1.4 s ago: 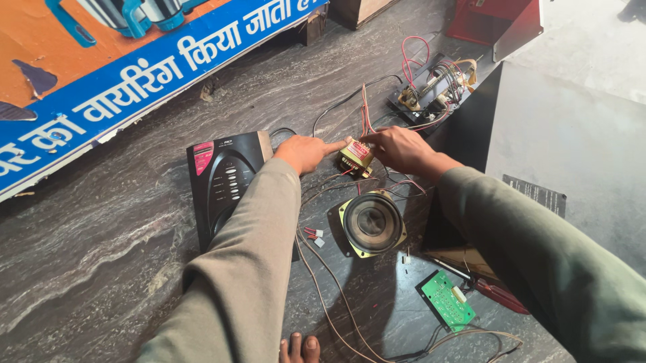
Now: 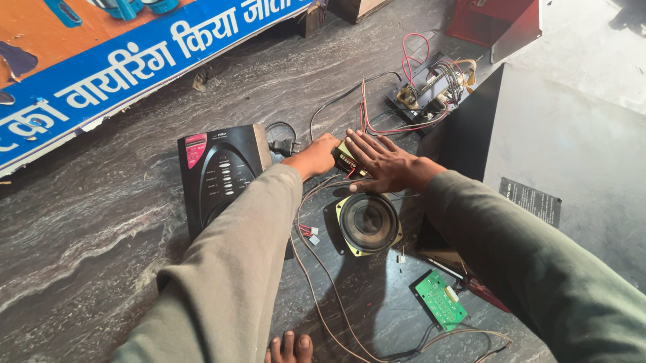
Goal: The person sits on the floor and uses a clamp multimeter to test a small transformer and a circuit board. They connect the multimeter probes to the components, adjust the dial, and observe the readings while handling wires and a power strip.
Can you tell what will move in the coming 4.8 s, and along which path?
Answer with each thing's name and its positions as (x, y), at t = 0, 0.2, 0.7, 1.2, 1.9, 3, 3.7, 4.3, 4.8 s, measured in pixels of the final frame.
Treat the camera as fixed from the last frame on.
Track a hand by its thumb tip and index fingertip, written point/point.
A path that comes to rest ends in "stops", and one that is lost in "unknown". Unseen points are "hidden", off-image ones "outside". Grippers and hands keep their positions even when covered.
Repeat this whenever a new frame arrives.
left hand: (334, 153)/(351, 138) (344, 150)/(351, 141) (348, 149)/(346, 144) (348, 149)/(347, 145) (344, 148)/(344, 149) (350, 145)/(340, 136) (352, 152)/(352, 131) (346, 141)/(355, 130) (342, 153)/(355, 133)
right hand: (340, 192)/(337, 132) (354, 143)/(345, 131) (377, 95)/(339, 131) (409, 74)/(353, 98) (358, 59)/(353, 96) (355, 147)/(374, 141) (355, 135)/(348, 125) (346, 131)/(350, 131) (344, 159)/(358, 136)

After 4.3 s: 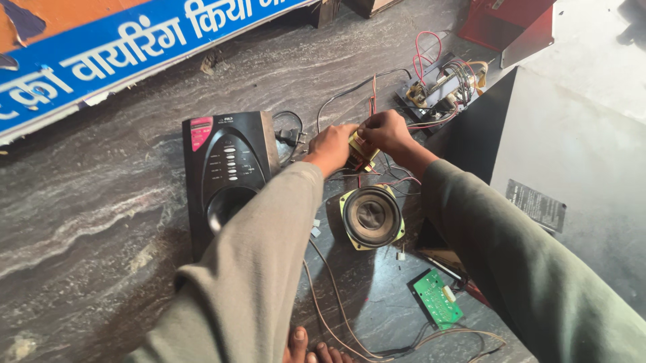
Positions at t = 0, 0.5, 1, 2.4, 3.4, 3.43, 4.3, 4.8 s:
black zippered pouch: hidden hidden hidden hidden (165, 294) (165, 294) (268, 222) (249, 205)
left hand: (349, 137)/(359, 127) (344, 149)/(358, 130) (350, 157)/(341, 148) (323, 123)/(324, 106) (224, 263)/(209, 240) (224, 264)/(211, 241) (303, 194)/(298, 188) (280, 180)/(280, 175)
right hand: (351, 127)/(355, 127) (347, 155)/(362, 133) (359, 148)/(355, 129) (338, 143)/(338, 138) (227, 246)/(218, 237) (234, 244)/(220, 236) (316, 169)/(303, 164) (306, 164)/(294, 154)

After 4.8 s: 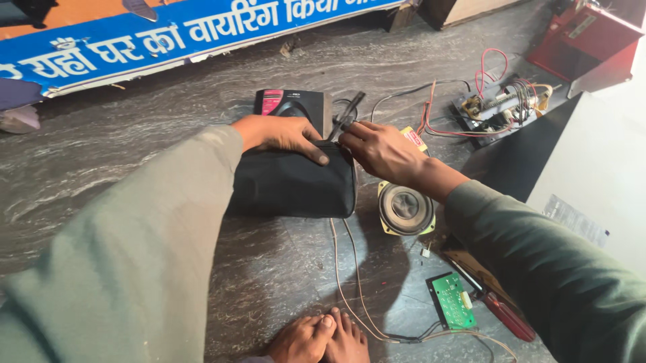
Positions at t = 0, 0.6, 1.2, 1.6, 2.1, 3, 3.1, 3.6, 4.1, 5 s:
black zippered pouch: (291, 180) (278, 116) (248, 26) (259, 139) (272, 130) (286, 130) (286, 130) (277, 127) (270, 132) (295, 142)
left hand: (323, 164)/(323, 162) (307, 81)/(299, 81) outside (209, 99)/(211, 123) (269, 169)/(254, 119) (286, 163)/(296, 95) (289, 163)/(294, 98) (299, 158)/(298, 89) (293, 154)/(283, 101) (294, 169)/(294, 131)
right hand: (350, 154)/(342, 142) (359, 148)/(362, 138) (328, 139)/(332, 129) (313, 166)/(321, 155) (337, 112)/(342, 112) (352, 163)/(357, 158) (351, 163)/(355, 159) (342, 154)/(347, 151) (358, 106)/(362, 99) (327, 186)/(328, 132)

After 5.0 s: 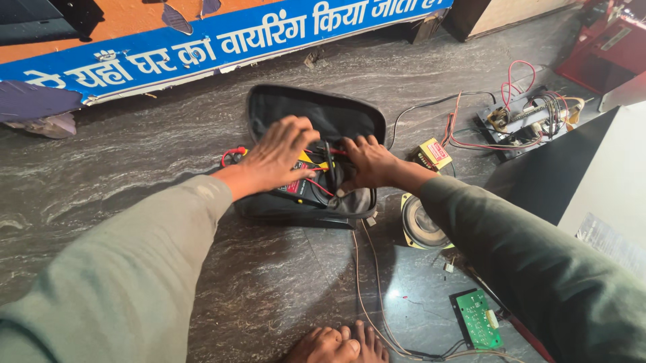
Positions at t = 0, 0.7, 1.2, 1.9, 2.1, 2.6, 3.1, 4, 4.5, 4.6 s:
black zippered pouch: (315, 151) (312, 147) (312, 140) (312, 140) (312, 140) (312, 140) (313, 136) (222, 171) (228, 166) (229, 164)
clamp multimeter with yellow jaws and leads: (295, 182) (294, 168) (249, 80) (294, 92) (299, 76) (394, 111) (401, 273) (361, 333) (355, 288) (354, 288)
loose red test probe: (338, 152) (361, 137) (353, 139) (369, 127) (287, 168) (287, 168) (287, 168) hidden hidden hidden
left hand: (312, 177)/(314, 140) (277, 193)/(305, 147) (290, 113)/(287, 91) (319, 112)/(284, 40) (329, 72)/(302, 54) (384, 45)/(372, 73) (318, 122)/(308, 98) (221, 222)/(209, 201) (338, 351)/(341, 333) (341, 353)/(345, 336)
right hand: (344, 195)/(346, 142) (360, 149)/(361, 141) (347, 156)/(347, 152) (364, 123)/(360, 129) (348, 149)/(349, 126) (408, 56)/(372, 72) (395, 240)/(384, 243) (338, 327)/(337, 308) (342, 291)/(344, 248) (343, 291)/(342, 249)

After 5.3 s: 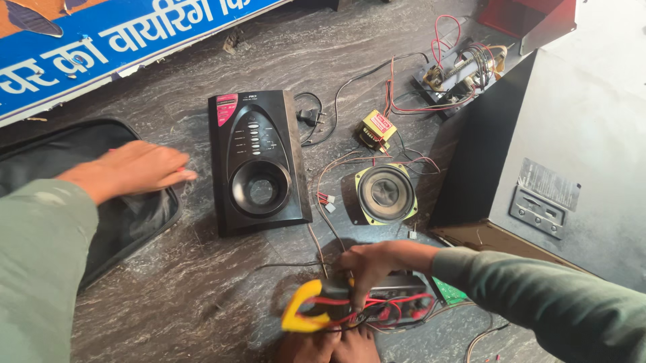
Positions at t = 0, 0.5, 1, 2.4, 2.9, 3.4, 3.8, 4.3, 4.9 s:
clamp multimeter with yellow jaws and leads: (358, 305) (351, 291) stops
loose red test probe: hidden hidden (350, 141) (369, 133) (365, 136) (362, 133) (360, 129) stops
left hand: (340, 336)/(344, 314) (332, 332)/(329, 318) (339, 330)/(333, 315) (376, 141)/(380, 135) (377, 148)/(376, 135) (372, 141)/(369, 135) (369, 137)/(371, 138) (369, 134)/(368, 129) (368, 140)/(365, 135)
right hand: (361, 310)/(341, 285) (375, 169)/(364, 161) (381, 141)/(379, 140) (387, 131)/(381, 130) (382, 138)/(382, 143) (376, 134)/(376, 140) (375, 128)/(376, 125) (381, 135)/(379, 128) (369, 140)/(373, 136)

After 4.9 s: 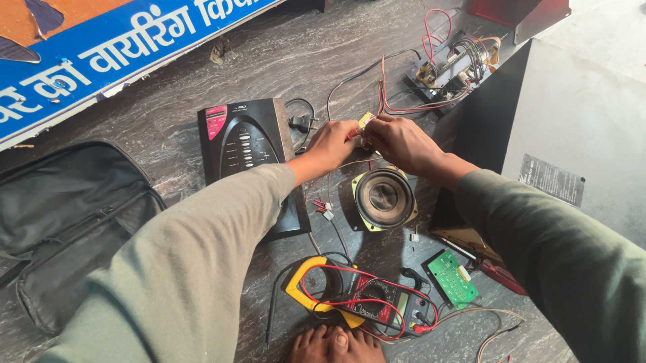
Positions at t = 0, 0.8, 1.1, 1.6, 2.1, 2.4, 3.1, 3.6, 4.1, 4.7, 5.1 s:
clamp multimeter with yellow jaws and leads: (357, 297) (357, 297) (357, 297) (357, 297) (357, 297) (357, 297) (353, 287) (415, 313) outside (399, 312) (408, 306)
loose red test probe: (353, 133) hidden hidden hidden (355, 140) (343, 129) (381, 149) hidden hidden hidden (323, 215)
thin brown twin wire: (327, 227) (324, 229) (323, 228) (323, 226) (321, 227) (324, 229) (324, 302) stops
left hand: (365, 140)/(362, 135) (361, 143)/(361, 139) (359, 142)/(358, 138) (355, 140)/(357, 135) (365, 145)/(360, 139) (359, 137)/(341, 119) (387, 150)/(375, 143) (445, 254)/(447, 253) (417, 326)/(409, 319) (359, 255)/(361, 246) (385, 247)/(373, 239)
right hand: (366, 141)/(370, 136) (369, 143)/(372, 132) (372, 150)/(362, 136) (371, 145)/(360, 138) (370, 134)/(369, 145) (382, 153)/(384, 164) (382, 318)/(372, 256) outside/(445, 294) outside/(443, 335) (430, 317)/(429, 298) (472, 271)/(466, 272)

